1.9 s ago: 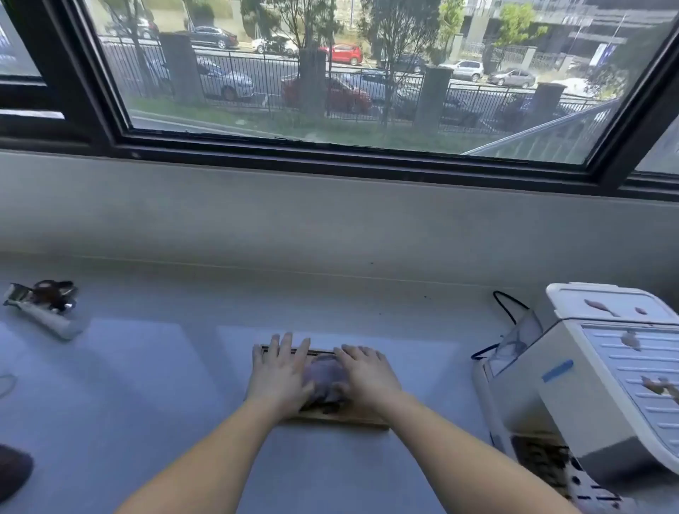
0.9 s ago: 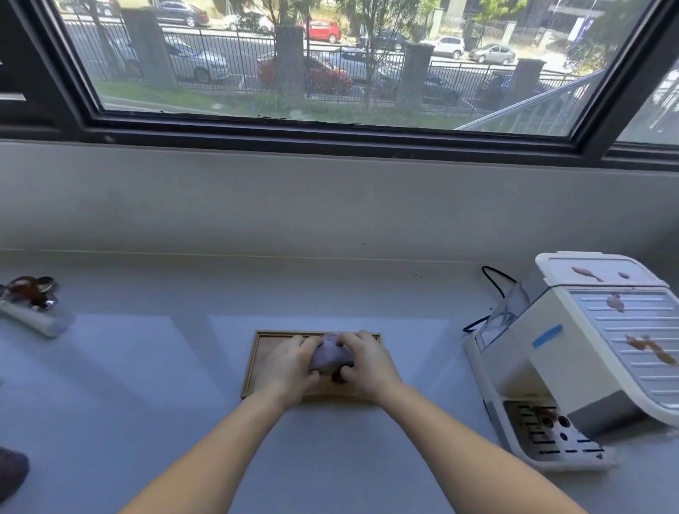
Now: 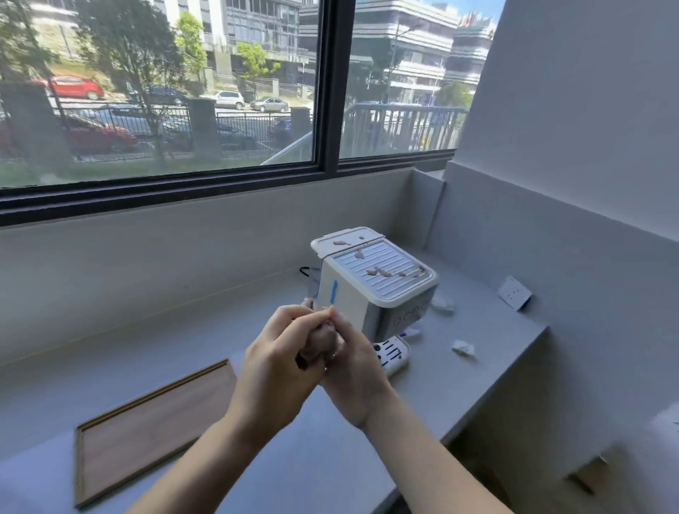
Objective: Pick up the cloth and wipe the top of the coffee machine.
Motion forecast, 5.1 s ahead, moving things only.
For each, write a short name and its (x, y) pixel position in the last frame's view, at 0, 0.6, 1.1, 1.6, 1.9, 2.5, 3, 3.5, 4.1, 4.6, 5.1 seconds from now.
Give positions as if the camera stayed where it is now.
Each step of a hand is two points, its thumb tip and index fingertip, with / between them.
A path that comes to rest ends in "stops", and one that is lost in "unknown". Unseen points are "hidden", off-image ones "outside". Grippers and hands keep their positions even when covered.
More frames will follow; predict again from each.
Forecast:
gray-brown cloth: (318, 341) (439, 263) (423, 263) (423, 263) (426, 272) (411, 260) (408, 264) (407, 263) (399, 260) (389, 250) (379, 248)
left hand: (318, 356)/(328, 314) (406, 291)/(397, 289) (402, 292)/(398, 292) (398, 291)/(397, 291) (392, 287)/(389, 297) stops
right hand: (324, 312)/(300, 317) (436, 254)/(434, 239) (415, 262)/(411, 259) (417, 257)/(411, 254) (423, 273)/(414, 271) (407, 263)/(400, 261) (404, 261)/(398, 260) (403, 274)/(391, 268) (397, 265)/(385, 263) (386, 244)/(374, 243) (376, 245)/(368, 246)

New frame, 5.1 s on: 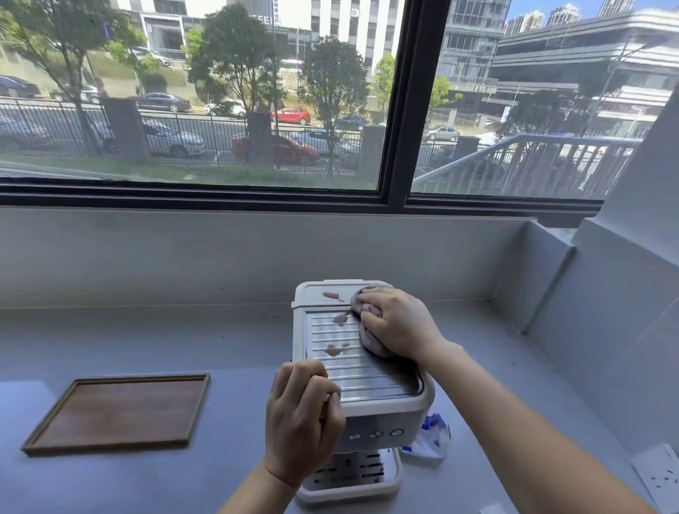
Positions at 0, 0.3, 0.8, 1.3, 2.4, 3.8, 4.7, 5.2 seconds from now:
gray-brown cloth: (371, 318) (366, 317) (385, 325) (376, 356) (380, 357) (362, 342) (359, 345) (348, 360)
left hand: (329, 383)/(330, 393) (325, 384)/(330, 395) (328, 382)/(331, 392) (328, 383)/(331, 394) (326, 384)/(326, 394) (328, 385)/(333, 387) (353, 370)/(341, 332) (353, 378)/(369, 336)
right hand: (369, 313)/(362, 311) (360, 302)/(352, 303) (383, 318)/(373, 314) (363, 371)/(349, 351) (368, 360)/(358, 345) (350, 354)/(337, 336) (353, 333)/(365, 293) (381, 347)/(376, 332)

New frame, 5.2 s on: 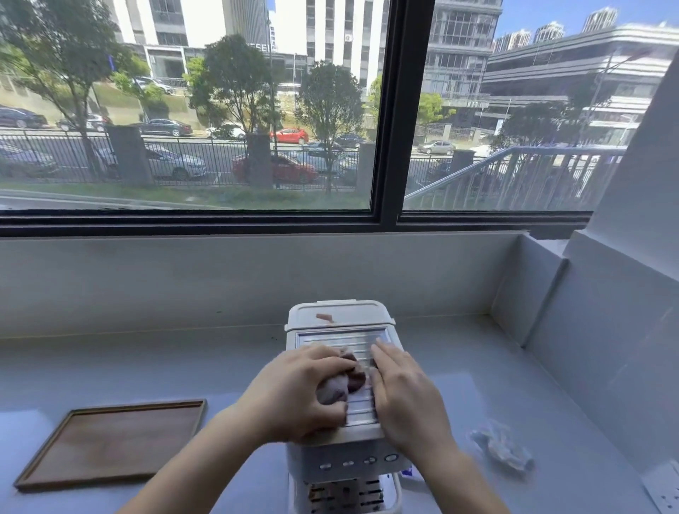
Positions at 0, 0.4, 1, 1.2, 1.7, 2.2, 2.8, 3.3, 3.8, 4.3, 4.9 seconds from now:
gray-brown cloth: (339, 384) (342, 371) (337, 327) (352, 338) (336, 341) (355, 325) (334, 401) (322, 415) (326, 437) (281, 417) (337, 505)
left hand: (344, 402)/(360, 358) (350, 364)/(364, 350) (347, 315)/(347, 312) (360, 329)/(370, 321) (340, 337)/(345, 329) (363, 315)/(368, 314) (334, 409)/(340, 385) (323, 431)/(327, 408) (331, 458)/(331, 424) (274, 404)/(280, 424) (328, 480)/(322, 460)
right hand: (373, 368)/(368, 354) (380, 371)/(367, 349) (381, 370)/(369, 349) (382, 374)/(369, 359) (384, 371)/(371, 350) (391, 372)/(381, 357) (368, 362)/(368, 365) (352, 367)/(359, 363) (366, 360)/(363, 371) (374, 364)/(366, 373) (384, 426)/(374, 408)

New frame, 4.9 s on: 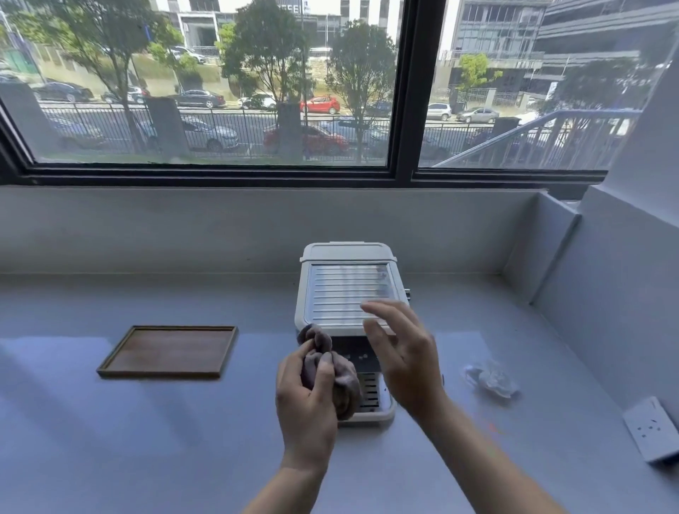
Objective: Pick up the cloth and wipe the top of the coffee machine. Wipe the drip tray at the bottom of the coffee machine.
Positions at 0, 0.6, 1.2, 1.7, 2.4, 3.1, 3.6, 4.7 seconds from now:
gray-brown cloth: (331, 373) (425, 333) (399, 264) (398, 281) (427, 386) (370, 392) (366, 403) (358, 376)
left hand: (325, 357)/(321, 343) (358, 315)/(351, 299) (350, 317)/(352, 300) (350, 315)/(352, 299) (340, 311)/(342, 299) (325, 415)/(303, 387) stops
right hand: (370, 317)/(364, 306) (420, 323)/(427, 306) (390, 248)/(389, 250) (391, 282)/(387, 277) (424, 371)/(418, 369) (366, 409)/(367, 386) (362, 427)/(361, 411) (365, 384)/(358, 380)

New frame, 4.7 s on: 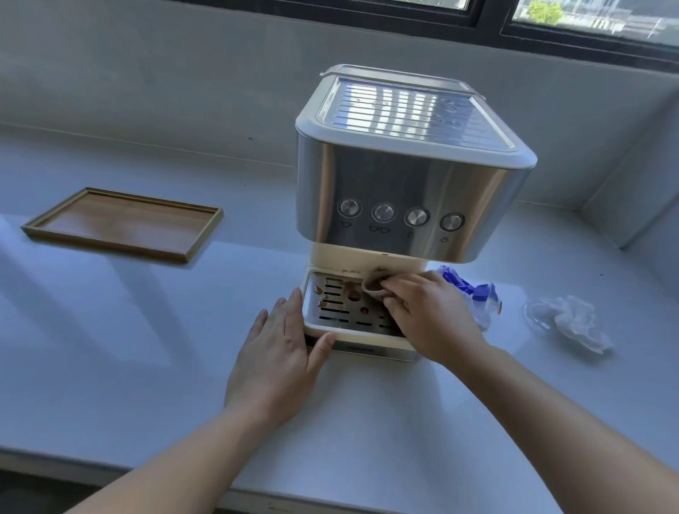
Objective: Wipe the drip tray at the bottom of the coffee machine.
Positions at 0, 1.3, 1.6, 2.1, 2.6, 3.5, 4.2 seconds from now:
gray-brown cloth: (382, 285) (355, 291) (382, 290) (347, 310) (348, 303) (335, 291) (379, 288)
right hand: (391, 296)/(381, 292) (353, 304)/(347, 287) (382, 301)/(379, 296) (356, 320)/(348, 313) (347, 326)/(342, 315) (331, 305)/(325, 299) (382, 287)/(379, 296)

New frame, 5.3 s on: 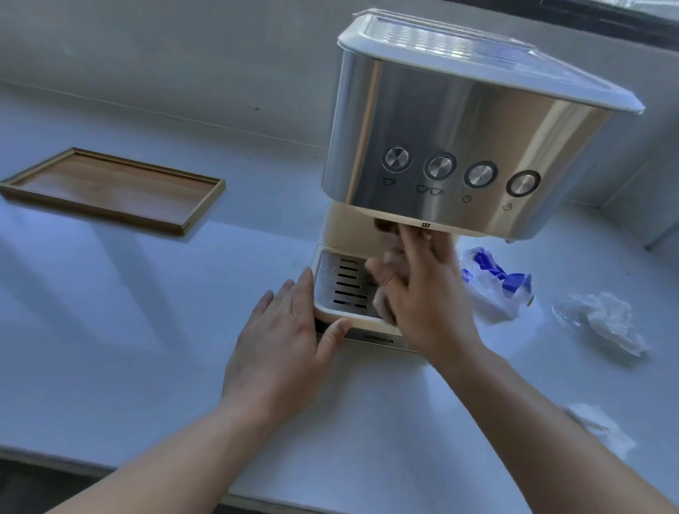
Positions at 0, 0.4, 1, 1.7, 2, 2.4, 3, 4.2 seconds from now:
gray-brown cloth: (395, 270) (341, 237) (414, 279) (394, 286) (421, 291) (387, 289) (425, 299) (461, 316)
left hand: (343, 313)/(305, 260) (341, 313)/(304, 261) (341, 312)/(306, 263) (337, 317)/(309, 270) (336, 315)/(310, 271) (340, 317)/(310, 278) (338, 315)/(310, 271) (329, 319)/(307, 281)
right hand: (376, 256)/(383, 234) (344, 242)/(332, 229) (393, 268)/(394, 251) (400, 298)/(408, 308) (417, 307)/(408, 302) (391, 313)/(380, 301) (428, 311)/(422, 295) (463, 315)/(447, 303)

